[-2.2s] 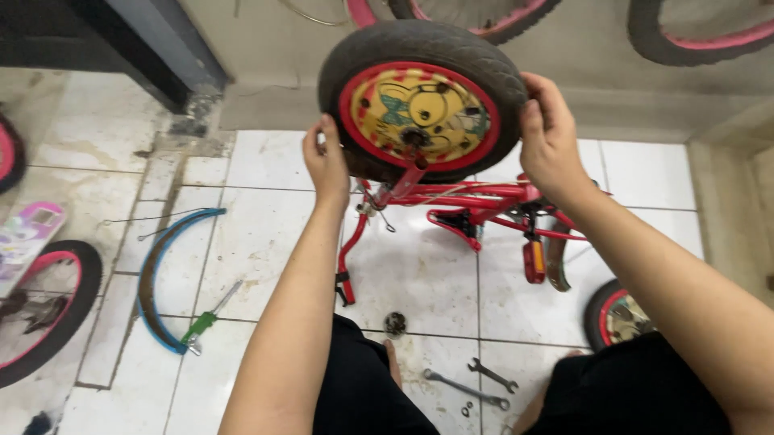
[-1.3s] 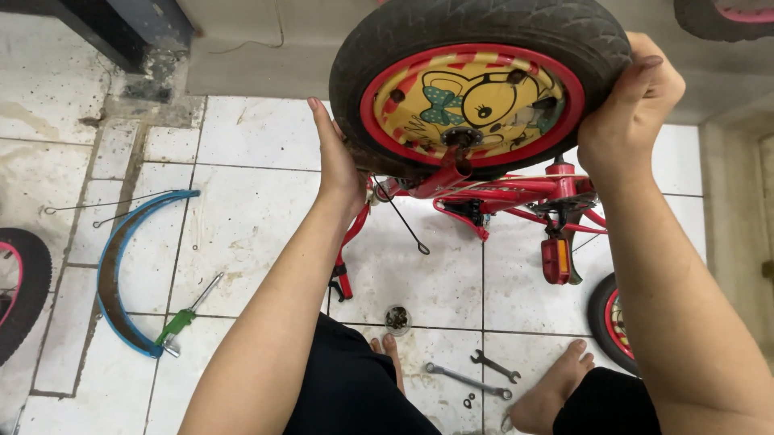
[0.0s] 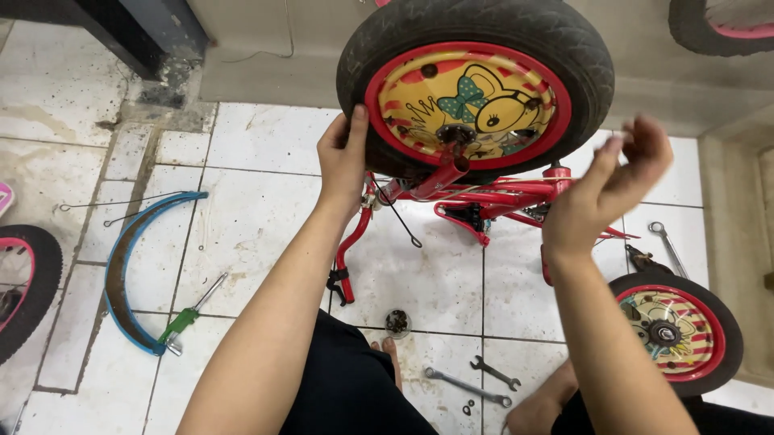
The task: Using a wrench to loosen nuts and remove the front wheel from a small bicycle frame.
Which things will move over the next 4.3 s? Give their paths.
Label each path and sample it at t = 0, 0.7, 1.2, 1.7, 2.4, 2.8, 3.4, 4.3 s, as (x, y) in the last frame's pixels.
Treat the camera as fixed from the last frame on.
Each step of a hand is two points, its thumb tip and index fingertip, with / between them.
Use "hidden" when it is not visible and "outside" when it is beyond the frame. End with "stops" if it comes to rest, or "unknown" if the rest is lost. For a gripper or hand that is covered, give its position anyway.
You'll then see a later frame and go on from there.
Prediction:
thin black wire fender stay: (402, 221) (392, 206) (419, 178) hidden hidden hidden hidden (417, 193)
left hand: (363, 105)/(374, 115) (398, 108)/(362, 79) (385, 108)/(368, 89) (398, 110)/(371, 89) (401, 112)/(373, 91) (405, 114)/(297, 58) (448, 154)/(349, 46) (442, 210)/(374, 82)
right hand: (622, 137)/(649, 117) (408, 235)/(413, 230) (450, 174)/(462, 168) (457, 152)/(471, 153) (459, 150)/(472, 161) (465, 154)/(468, 158) (454, 149)/(461, 158) (474, 163)/(468, 155)

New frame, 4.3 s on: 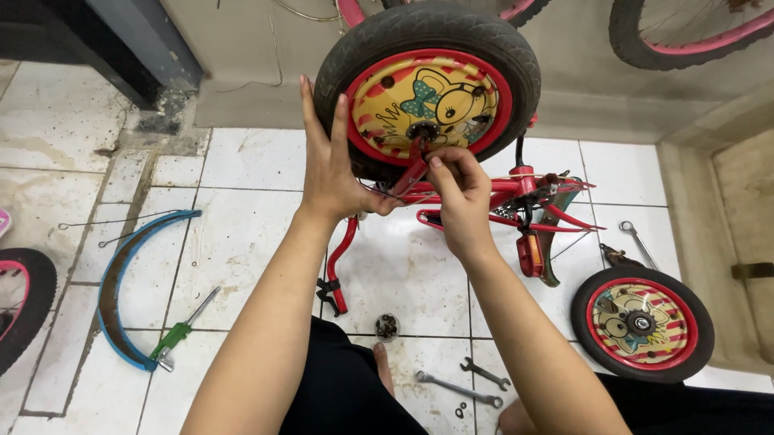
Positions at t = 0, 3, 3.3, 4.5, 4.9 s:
front wheel with yellow cartoon cover: (426, 97) hidden (418, 101) (410, 83) (413, 81)
thin black wire fender stay: (387, 191) (370, 197) stops
small metal washer: (458, 413) (419, 324) (423, 244) (401, 132) (400, 129)
right hand: (436, 166)/(431, 160) (423, 327)/(421, 326) (431, 249)/(429, 241) (418, 142)/(412, 129) (424, 139)/(409, 129)

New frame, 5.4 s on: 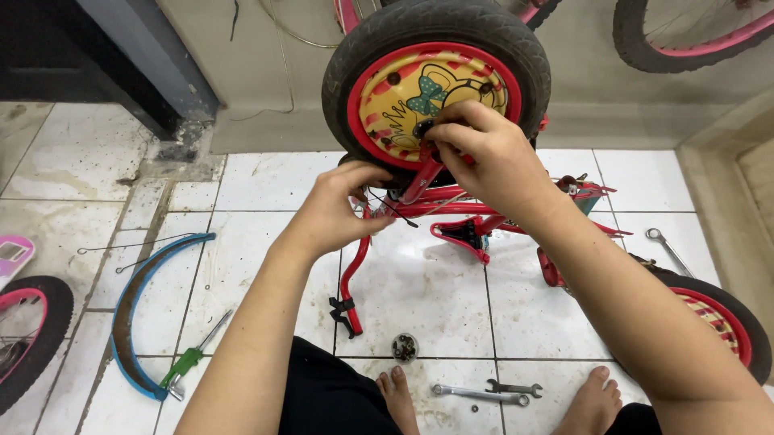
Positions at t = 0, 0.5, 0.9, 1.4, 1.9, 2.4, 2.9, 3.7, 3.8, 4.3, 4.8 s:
thin black wire fender stay: (393, 209) (397, 208) (393, 193) (410, 172) (412, 166) (412, 168) (413, 165) (416, 160) (415, 158) stops
left hand: (388, 218)/(391, 179) (403, 222)/(406, 191) (409, 205)/(400, 195) (425, 179)/(409, 179) (424, 176)/(409, 175) (423, 177)/(406, 176) (422, 177)/(402, 176) (431, 172)/(420, 152) (429, 171)/(418, 152) (424, 167)/(410, 143) (421, 167)/(406, 143)
right hand: (443, 142)/(431, 138) (442, 140)/(431, 134) (442, 140)/(429, 137) (444, 151)/(430, 148) (448, 153)/(432, 151) (448, 153)/(435, 150) (446, 162)/(433, 152) (444, 158)/(433, 149) stops

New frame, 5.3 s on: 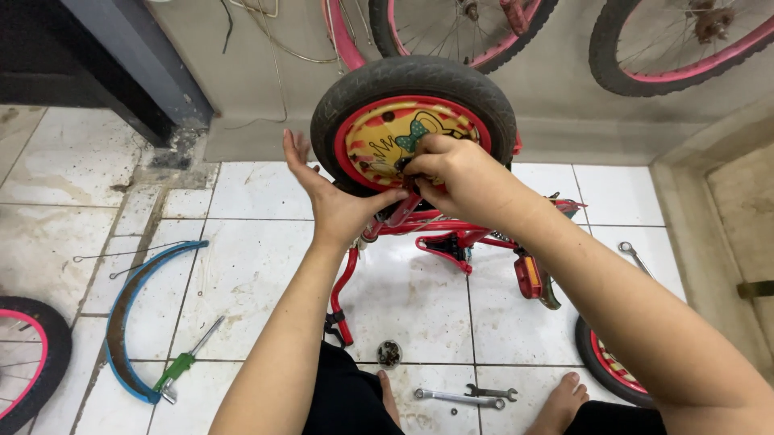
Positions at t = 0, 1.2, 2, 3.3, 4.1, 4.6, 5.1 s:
front wheel with yellow cartoon cover: (412, 130) (406, 145) (400, 146) (402, 138) (401, 131) stops
small red bicycle frame: (450, 224) (432, 221) (456, 221) (451, 209) stops
left hand: (396, 184)/(294, 128) (338, 78)/(370, 113) (348, 83)/(377, 109) (407, 193)/(368, 164) (408, 187)/(400, 174) (407, 183)/(407, 181) (407, 184)/(406, 184)
right hand: (421, 182)/(411, 173) (425, 177)/(418, 176) (428, 184)/(457, 70) (424, 178)/(478, 74) (427, 170)/(478, 73) (421, 167)/(477, 73) (446, 155)/(485, 74)

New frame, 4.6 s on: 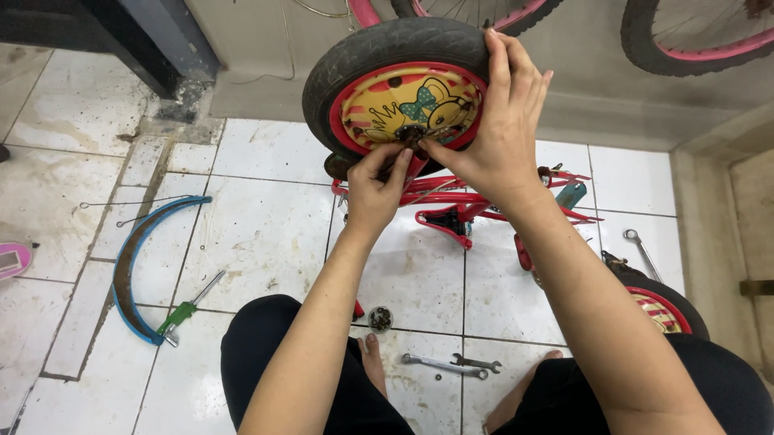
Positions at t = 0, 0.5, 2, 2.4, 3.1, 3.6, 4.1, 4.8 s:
front wheel with yellow cartoon cover: (402, 99) (404, 98) (378, 146) (400, 106) (399, 94) stops
small axle nut: (438, 377) (438, 377) (429, 388) (412, 293) (388, 140) (396, 138) (394, 135) (404, 139)
left hand: (408, 155)/(409, 152) (409, 156)/(409, 156) (395, 145)/(398, 137) (403, 152)/(404, 158) stops
right hand: (425, 139)/(492, 37) (452, 128)/(500, 38) (430, 383)/(441, 385) (414, 297)/(413, 296) (401, 146)/(406, 148) (410, 141)/(406, 154) (407, 141)/(410, 153) (415, 135)/(399, 159)

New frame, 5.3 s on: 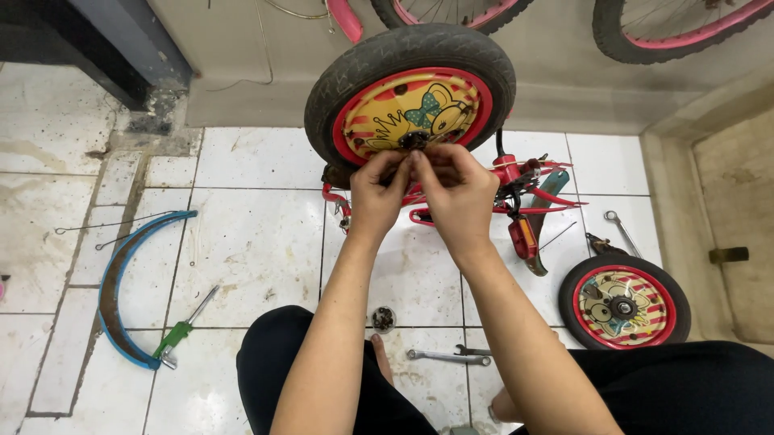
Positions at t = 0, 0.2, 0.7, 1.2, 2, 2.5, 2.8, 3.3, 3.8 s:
small red bicycle frame: (501, 178) (501, 178) (501, 178) (501, 178) (501, 178) (501, 178) (501, 178) (463, 182) (466, 184)
long silver ring wrench: (447, 358) (447, 358) (447, 358) (447, 358) (447, 358) (447, 358) (443, 351) (459, 313) (629, 102)
left hand: (412, 159)/(414, 163) (411, 161)/(414, 163) (414, 161)/(414, 163) (413, 162)/(413, 165) (412, 160)/(412, 161) (408, 161)/(407, 157) (360, 151)/(370, 159) (286, 162)/(327, 143) (296, 148)/(342, 132)
right hand: (416, 154)/(424, 151) (416, 160)/(428, 158) (428, 167)/(426, 152) (423, 184)/(429, 152) (449, 187)/(446, 166) (456, 336)/(450, 312) (451, 354)/(446, 344) (449, 317)/(455, 313) (580, 91)/(542, 92)

